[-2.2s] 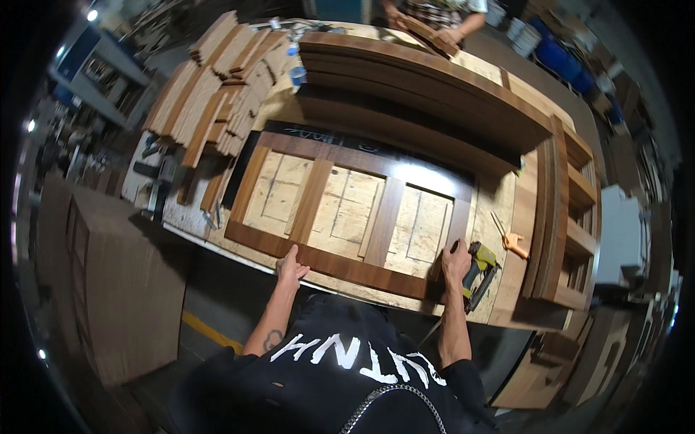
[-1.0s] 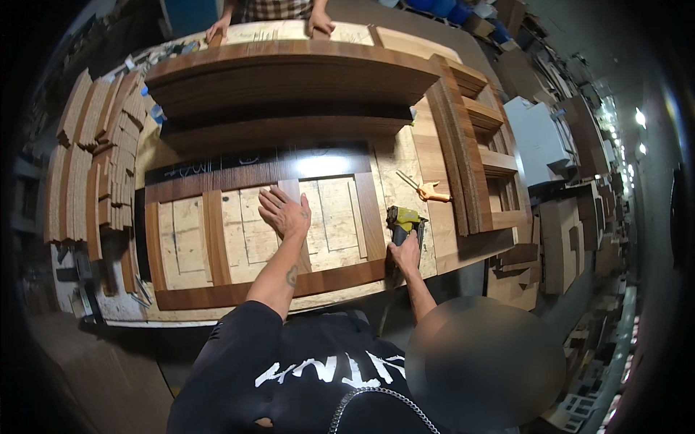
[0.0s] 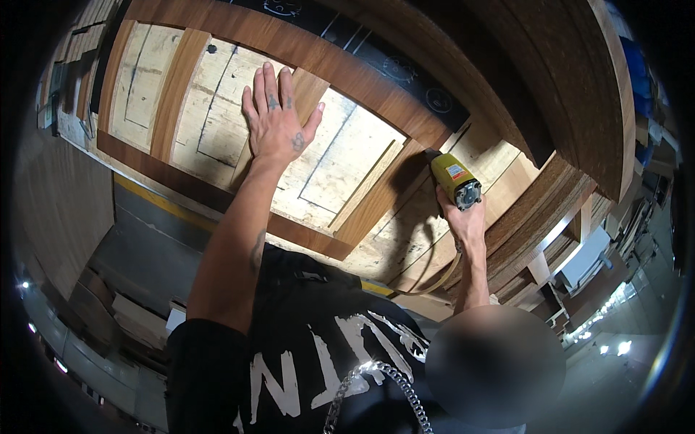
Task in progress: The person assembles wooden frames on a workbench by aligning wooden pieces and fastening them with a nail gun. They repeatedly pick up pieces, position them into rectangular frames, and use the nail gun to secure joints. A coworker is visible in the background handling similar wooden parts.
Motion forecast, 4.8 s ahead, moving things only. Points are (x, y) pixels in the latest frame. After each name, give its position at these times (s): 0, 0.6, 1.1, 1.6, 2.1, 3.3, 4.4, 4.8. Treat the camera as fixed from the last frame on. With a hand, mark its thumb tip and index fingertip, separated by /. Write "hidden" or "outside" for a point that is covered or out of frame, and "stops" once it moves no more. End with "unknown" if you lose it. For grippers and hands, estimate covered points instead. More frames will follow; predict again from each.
yellow pneumatic nail gun: (453, 182) (450, 179) (436, 178) (361, 274) (363, 270) (279, 244) (267, 237) (257, 233)
left hand: (318, 106)/(283, 68) (318, 105)/(283, 68) (318, 102)/(283, 66) (319, 102)/(292, 66) (319, 99)/(291, 65) (324, 116)/(301, 62) stops
right hand: (440, 191)/(446, 185) (438, 189)/(445, 187) (427, 196)/(434, 181) (361, 287)/(367, 272) (363, 281)/(370, 269) (284, 257)/(291, 236) (271, 255)/(282, 229) (260, 248)/(274, 225)

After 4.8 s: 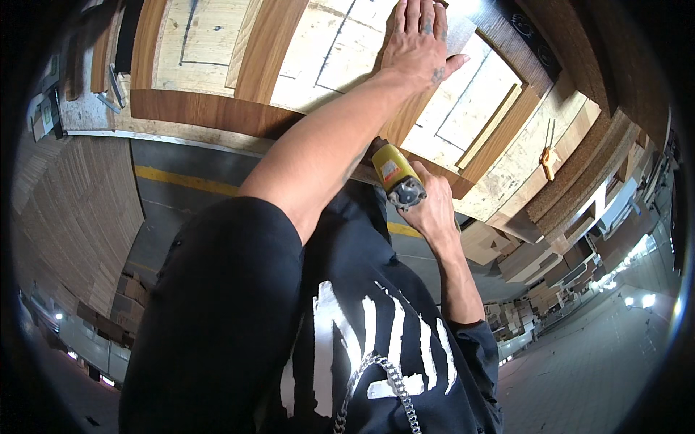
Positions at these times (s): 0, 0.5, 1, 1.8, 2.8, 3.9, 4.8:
yellow pneumatic nail gun: (396, 176) (494, 121) (508, 52) (498, 38) outside outside (298, 132)
left hand: (457, 53)/(434, 1) (450, 49)/(433, 5) (445, 60)/(429, 7) (451, 54)/(428, 6) (328, 27)/outside (328, 22)/outside (300, 19)/outside
right hand: (397, 193)/(407, 166) (480, 135)/(485, 125) (499, 61)/(502, 55) (487, 51)/(491, 43) outside outside (298, 157)/(305, 127)

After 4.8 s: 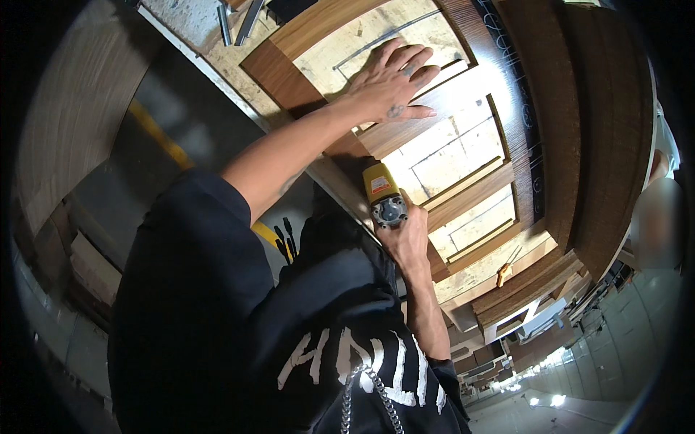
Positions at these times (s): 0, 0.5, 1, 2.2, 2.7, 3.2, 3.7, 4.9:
yellow pneumatic nail gun: (382, 194) (386, 193) (383, 183) (373, 279) (334, 235) (313, 94) (315, 92) (302, 78)
left hand: (431, 113)/(434, 66) (432, 113)/(433, 66) (433, 114)/(434, 67) (274, 79)/(259, 39) (284, 70)/(285, 37) (283, 75)/(287, 45) (276, 72)/(283, 47) (278, 79)/(282, 48)
right hand: (374, 213)/(387, 193) (382, 221)/(397, 186) (380, 212)/(388, 178) (358, 281)/(370, 273) (315, 240)/(330, 234) (296, 111)/(315, 108) (297, 105)/(315, 102) (284, 98)/(304, 85)

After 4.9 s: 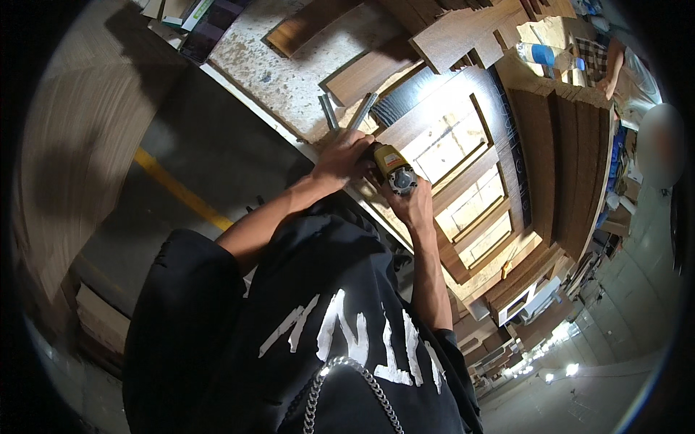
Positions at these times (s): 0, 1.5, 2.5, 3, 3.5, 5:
yellow pneumatic nail gun: (394, 169) (396, 171) (497, 112) (495, 108) (494, 105) (446, 285)
left hand: (368, 164)/(373, 140) (364, 157)/(369, 137) (437, 112)/(446, 83) (437, 113)/(445, 84) (436, 117)/(442, 89) (424, 96)/(434, 68)
right hand: (385, 186)/(393, 173) (391, 191)/(397, 177) (485, 124)/(484, 117) (483, 118)/(484, 110) (484, 114)/(483, 107) (437, 283)/(435, 281)

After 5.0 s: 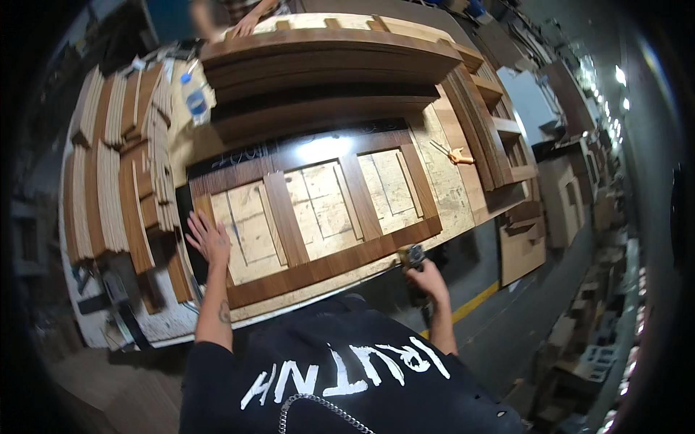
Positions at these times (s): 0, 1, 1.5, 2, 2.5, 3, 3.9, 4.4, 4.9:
wooden frame with three openings: (317, 210) (305, 204) (337, 230) (445, 212) (523, 180) (526, 174) (495, 103) stops
yellow pneumatic nail gun: (412, 260) (446, 180) stops
left hand: (220, 225)/(198, 212) (279, 315)/(271, 309) (296, 304)/(305, 282) (397, 285)/(389, 261) (512, 225)/(503, 198) (521, 179)/(511, 169) (492, 136)/(472, 117) stops
right hand: (405, 269)/(409, 266) (415, 198)/(430, 186) (466, 245)/(465, 231) (532, 252)/(527, 233) (561, 245)/(555, 236) (548, 254)/(543, 254) (515, 187)/(520, 189) (514, 179)/(515, 177) (510, 189)/(511, 185)

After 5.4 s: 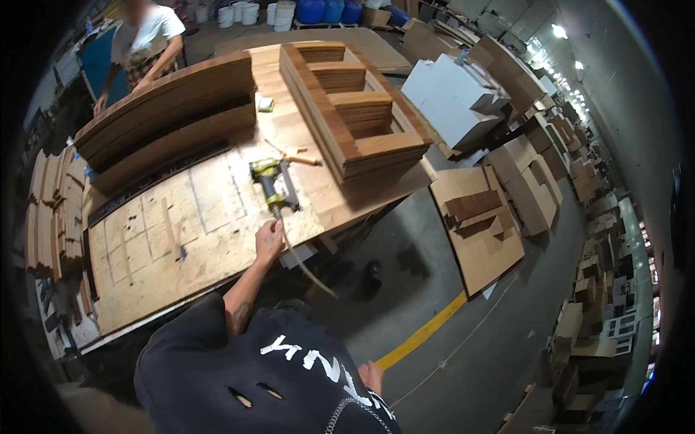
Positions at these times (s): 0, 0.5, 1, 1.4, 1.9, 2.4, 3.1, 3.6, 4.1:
short brown wooden slat: (53, 250) (53, 250) (53, 250) (53, 250) (56, 244) (96, 275) stops
left hand: (284, 221)/(284, 225) (225, 269)/(225, 271) (130, 293)/(132, 294) (69, 280)/(60, 290) (69, 267)/(63, 274) (112, 294)/(94, 294) (59, 267)/(49, 277) (50, 256)/(37, 266) (50, 255)/(40, 265)
right hand: (371, 359)/(366, 362) (345, 363)/(340, 367) (308, 341)/(306, 346) (231, 329)/(234, 326) (242, 330)/(243, 331) (237, 322)/(238, 323) (233, 329)/(234, 332) (244, 332)/(244, 332) (241, 329)/(239, 324)

